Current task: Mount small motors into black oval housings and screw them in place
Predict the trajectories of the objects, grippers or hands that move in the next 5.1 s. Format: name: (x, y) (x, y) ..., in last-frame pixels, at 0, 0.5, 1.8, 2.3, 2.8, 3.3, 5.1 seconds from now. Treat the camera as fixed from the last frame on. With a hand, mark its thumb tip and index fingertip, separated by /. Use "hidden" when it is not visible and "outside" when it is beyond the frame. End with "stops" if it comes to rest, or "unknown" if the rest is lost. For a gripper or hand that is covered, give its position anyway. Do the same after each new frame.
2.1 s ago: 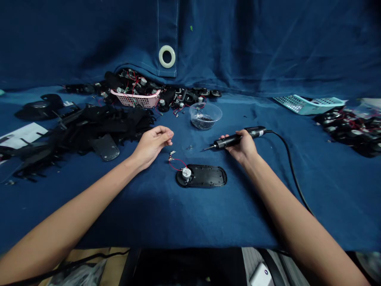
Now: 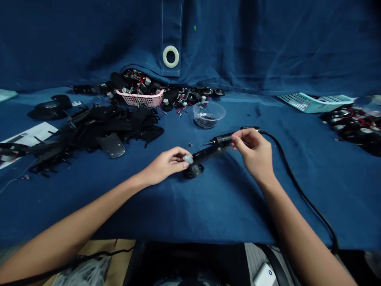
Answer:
black oval housing with small wired motor: (201, 157) (177, 132) (190, 154) (189, 156) (195, 165) (195, 160) (194, 155)
left hand: (190, 164)/(192, 158) (166, 145)/(175, 145) (176, 159)/(179, 152) (175, 159)/(181, 152) (174, 162)/(183, 157) (176, 162)/(182, 151) (170, 150)/(172, 140)
right hand: (232, 137)/(234, 138) (231, 138)/(233, 140) (228, 141)/(227, 140) (225, 144)/(225, 141) (226, 147)/(225, 142) (227, 149)/(223, 143) unknown

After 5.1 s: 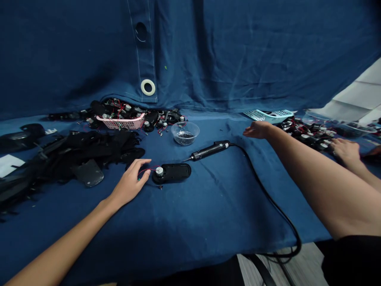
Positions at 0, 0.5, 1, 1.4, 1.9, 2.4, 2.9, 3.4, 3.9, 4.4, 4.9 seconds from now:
black corded electric screwdriver: (210, 150) (210, 150) (212, 144) (244, 121) (228, 134) (234, 136) (229, 136) (207, 124) (195, 127) (227, 128) (223, 131)
black oval housing with small wired motor: (172, 173) (172, 173) (172, 173) (177, 174) (178, 174) (173, 173) (183, 178) (187, 180) stops
left hand: (149, 171)/(151, 161) (152, 172)/(154, 163) (157, 179)/(158, 166) (164, 185)/(166, 168) (151, 182)/(148, 174) (146, 183)/(157, 168) (178, 190)/(177, 171) (180, 193)/(179, 172) (181, 194)/(179, 173) (176, 184)/(178, 181) (174, 183)/(179, 183)

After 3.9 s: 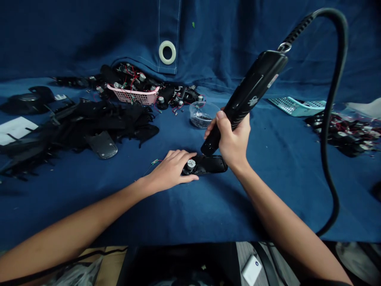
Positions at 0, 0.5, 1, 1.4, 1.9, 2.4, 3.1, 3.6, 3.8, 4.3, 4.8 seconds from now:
black corded electric screwdriver: (244, 101) (280, 109) (276, 112) (271, 117) (268, 119) (270, 116) (265, 131) (240, 143) stops
left hand: (199, 178)/(197, 156) (195, 168)/(197, 165) (193, 166)/(198, 167) (201, 166)/(200, 166) (201, 168)/(200, 166) (200, 168)/(200, 166) (201, 161)/(203, 160) (200, 171)/(202, 170) (197, 169)/(198, 167) (197, 168)/(199, 167) (197, 164)/(202, 154)
right hand: (220, 110)/(224, 112) (268, 105)/(264, 114) (260, 110)/(258, 117) (256, 116)/(259, 117) (256, 117)/(258, 118) (255, 118)/(256, 117) (267, 118)/(259, 126) (244, 129)/(242, 135) (242, 130)/(240, 136) stops

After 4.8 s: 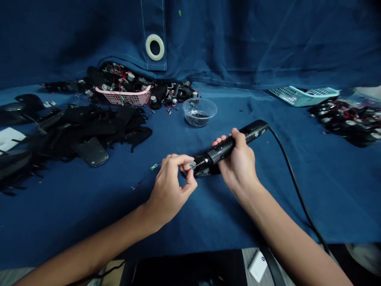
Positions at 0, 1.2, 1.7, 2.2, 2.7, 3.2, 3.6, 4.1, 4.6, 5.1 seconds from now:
black corded electric screwdriver: (236, 141) (235, 144) (242, 141) (269, 118) (261, 113) (219, 102) (220, 103) (208, 103) (211, 108) (211, 112)
left hand: (189, 170)/(192, 159) (190, 168)/(190, 168) (203, 175)/(193, 153) (198, 178)/(198, 158) (197, 178)/(197, 158) (196, 178)/(194, 160) (197, 178)/(196, 160) (196, 178)/(193, 164) (197, 178)/(194, 161) (197, 177)/(194, 161)
right hand: (235, 127)/(233, 135) (232, 131)/(233, 136) (246, 127)/(244, 134) (257, 112)/(255, 121) (237, 116)/(243, 120) (204, 125)/(218, 121) (195, 130)/(207, 122) (193, 128)/(205, 125) (190, 129)/(203, 124) (196, 139)/(185, 122)

